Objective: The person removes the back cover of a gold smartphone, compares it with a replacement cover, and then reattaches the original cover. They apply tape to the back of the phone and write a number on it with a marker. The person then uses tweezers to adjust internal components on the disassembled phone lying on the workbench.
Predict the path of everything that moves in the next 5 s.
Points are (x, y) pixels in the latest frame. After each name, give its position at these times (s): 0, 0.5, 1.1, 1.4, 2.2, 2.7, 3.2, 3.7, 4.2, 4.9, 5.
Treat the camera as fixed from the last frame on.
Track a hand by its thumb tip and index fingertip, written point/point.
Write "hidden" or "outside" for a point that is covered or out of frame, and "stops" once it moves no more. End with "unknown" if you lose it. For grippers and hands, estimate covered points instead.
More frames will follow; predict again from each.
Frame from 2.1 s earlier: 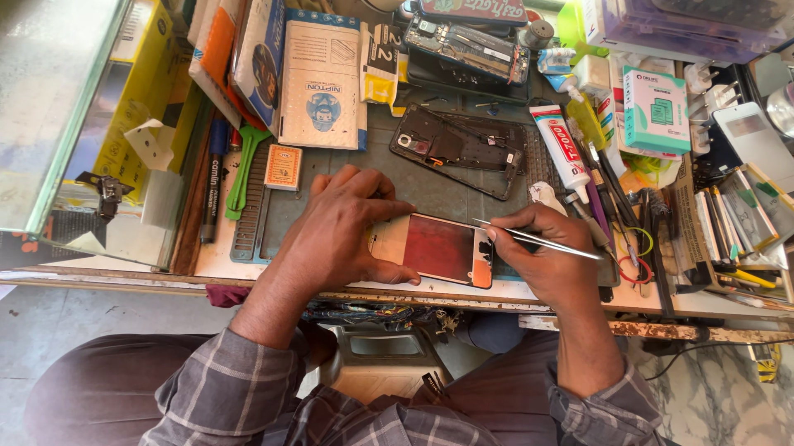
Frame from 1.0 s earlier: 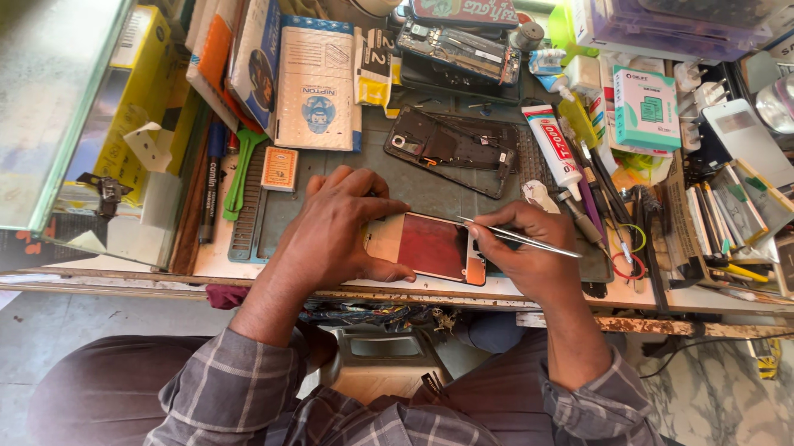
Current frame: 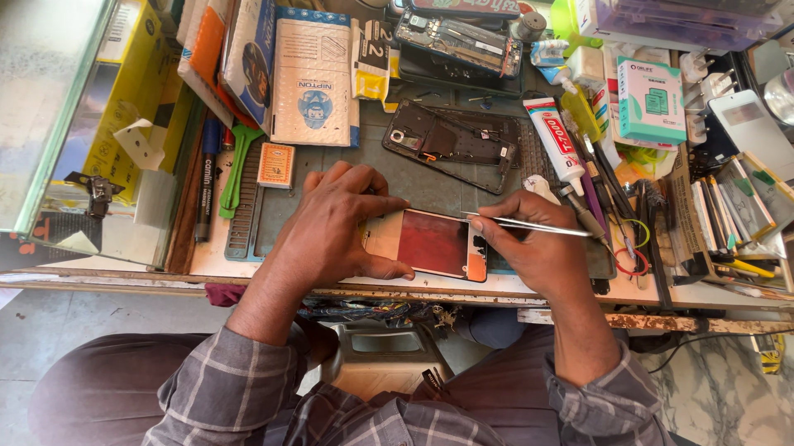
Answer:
metal tweezers: (528, 224) (532, 220) (533, 206) (522, 203) (521, 202) (532, 200) (548, 206) (499, 215) (476, 218) (517, 210) (536, 207)
right hand: (478, 224)/(484, 217) (482, 218)/(491, 214) (479, 214)/(492, 211) (471, 214)/(481, 211) (467, 213)/(479, 207) (477, 210)/(489, 205) (502, 198)/(500, 191) (465, 215)/(465, 194) (458, 216)/(463, 202) (495, 203)/(504, 199) (508, 199)/(523, 190)

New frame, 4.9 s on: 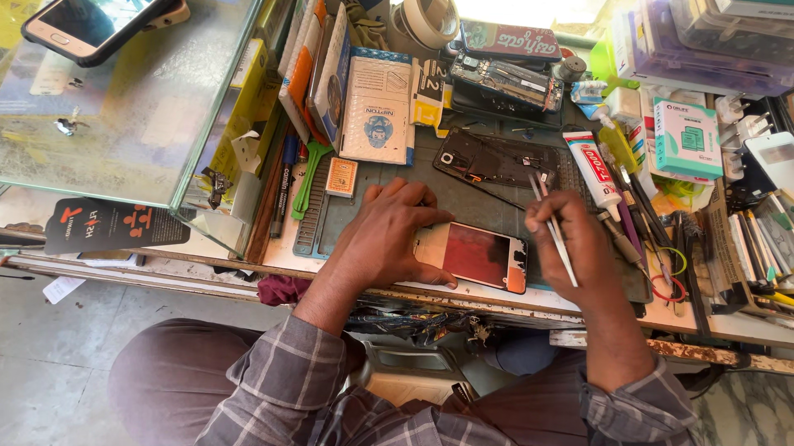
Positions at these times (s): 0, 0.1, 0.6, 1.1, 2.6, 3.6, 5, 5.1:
metal tweezers: (555, 230) (572, 228) (601, 259) (582, 249) (566, 234) (559, 234) (551, 269) (561, 267)
left hand: (448, 292)/(448, 219) (447, 293)/(448, 220) (447, 289)/(448, 218) (446, 287)/(448, 217) (448, 287)/(448, 217) (445, 286)/(445, 217) (489, 274)/(493, 241) (496, 260)/(491, 247)
right hand: (534, 224)/(542, 220) (546, 220)/(560, 213) (558, 242)/(584, 234) (545, 236)/(533, 221) (527, 234)/(523, 226) (521, 236)/(517, 228) (518, 273)/(512, 255) (529, 271)/(525, 252)

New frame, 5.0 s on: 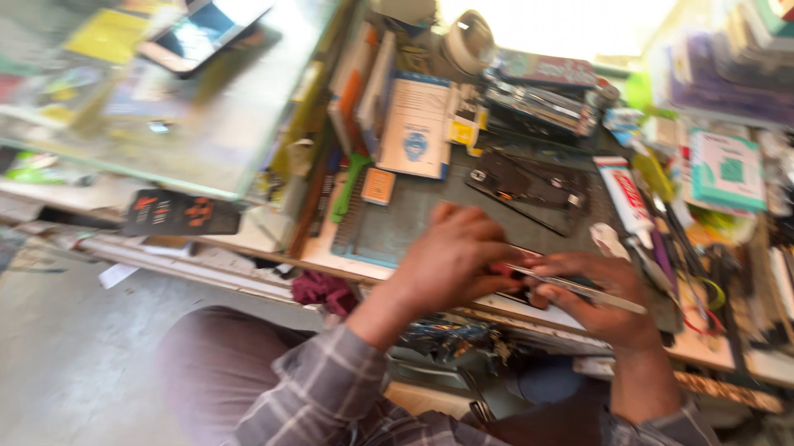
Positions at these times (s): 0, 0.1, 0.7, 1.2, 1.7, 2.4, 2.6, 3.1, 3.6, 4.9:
metal tweezers: (578, 289) (589, 287) (615, 257) (601, 264) (640, 263) (570, 259) (590, 272) (585, 264) stops
gold smartphone: (248, 40) (248, 40) (241, 24) (236, 15) (209, 24) outside (213, 76) (435, 274) (440, 291) (194, 1)
smartphone in a dark case: (205, 31) (205, 31) outside (196, 11) (198, 5) (128, 54) (224, 131) (421, 288) (411, 309) outside
left hand: (515, 287)/(521, 256) (523, 274)/(519, 261) (281, 40)/outside (242, 16)/outside (237, 23)/(175, 4) outside (133, 80)/(234, 53) (422, 306)/(438, 276) (405, 305)/(435, 272) (232, 47)/outside
right hand: (545, 290)/(540, 272) (556, 289)/(552, 270) (587, 242)/(587, 228) (576, 249)/(576, 235) (592, 247)/(596, 245) (579, 274)/(589, 261) (597, 283)/(603, 264) (448, 359)/(498, 269) (451, 367)/(483, 293) (658, 308)/(670, 301)

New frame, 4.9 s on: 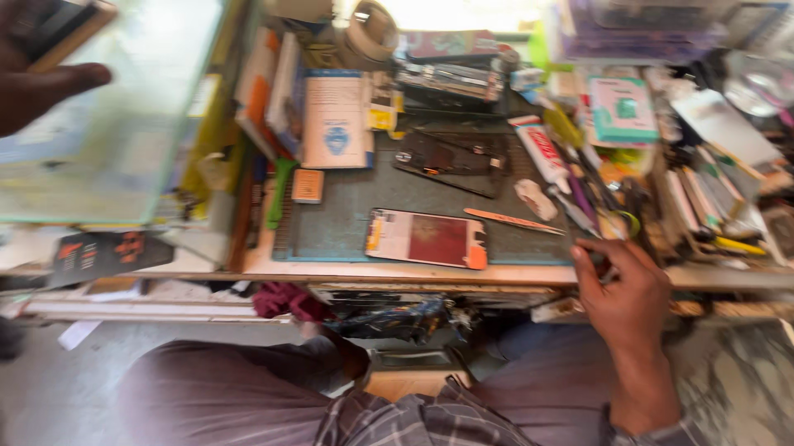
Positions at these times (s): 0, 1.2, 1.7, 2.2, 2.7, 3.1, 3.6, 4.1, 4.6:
gold smartphone: (72, 35) hidden (83, 90) stops
smartphone in a dark case: (50, 25) hidden hidden (62, 73) stops
roll of masking tape: (370, 27) (370, 27) (370, 27) (370, 27) (370, 27) (370, 27) (370, 27) (368, 28) (429, 8)
right hand: (577, 248)/(585, 239) (528, 276)/(532, 271) (530, 275)/(534, 269) (524, 260)/(530, 259) (521, 261)/(526, 256) (524, 263)/(527, 258) (436, 150)/(445, 142) (375, 80)/(371, 57) (409, 21)/(423, 4)

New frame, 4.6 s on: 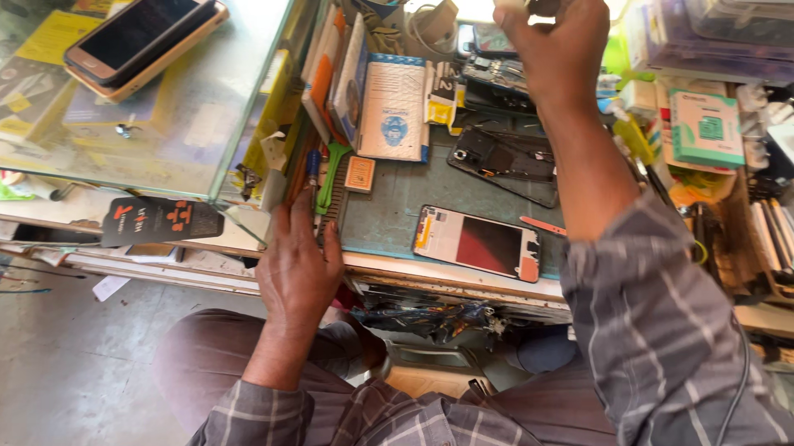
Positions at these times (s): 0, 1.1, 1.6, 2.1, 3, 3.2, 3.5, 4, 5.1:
roll of masking tape: (521, 6) (471, 366) (472, 372) (470, 369) (489, 338) (483, 339) (466, 349) (459, 369) (453, 373)
left hand: (331, 225)/(307, 187) (465, 389)/(448, 376) (477, 396)/(459, 387) (484, 388)/(465, 379) (460, 357)/(481, 343) (445, 348)/(468, 337) (450, 346)/(467, 341) (461, 361)/(466, 356) (455, 356)/(462, 355)
right hand: (497, 19)/(515, 2) (497, 370)/(497, 338) (497, 379)/(494, 345) (493, 383)/(490, 345) (526, 345)/(516, 308) (511, 352)/(514, 316) (495, 383)/(505, 334) (491, 403)/(491, 367) (497, 388)/(493, 362)

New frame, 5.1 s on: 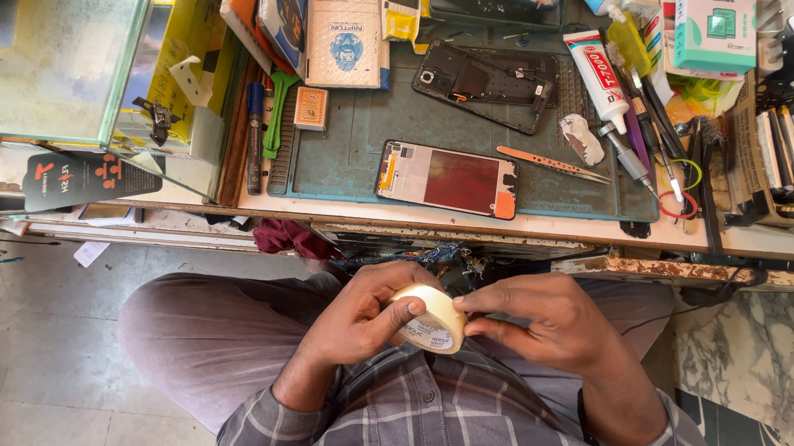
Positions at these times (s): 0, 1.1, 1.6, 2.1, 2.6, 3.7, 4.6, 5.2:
smartphone in a dark case: outside outside outside outside outside outside (292, 247) (392, 286)
roll of masking tape: (428, 318) (407, 276) (386, 284) (394, 299) (352, 242) outside stops
strip of masking tape: hidden (482, 323) (483, 335) (494, 324) (721, 336) (592, 227) (550, 252) (632, 168)
left hand: (426, 302)/(437, 299) (443, 323)/(396, 319) (417, 311)/(385, 308) (404, 304)/(391, 320) (335, 229)/(338, 243) outside (252, 261)/(326, 190) (387, 241)/(412, 231)
right hand: (474, 332)/(469, 305) (534, 337)/(537, 332) (529, 347)/(552, 335) (543, 331)/(574, 326) (635, 304)/(676, 307) (580, 256)/(635, 235) (548, 275)/(597, 254) (570, 279)/(622, 197)

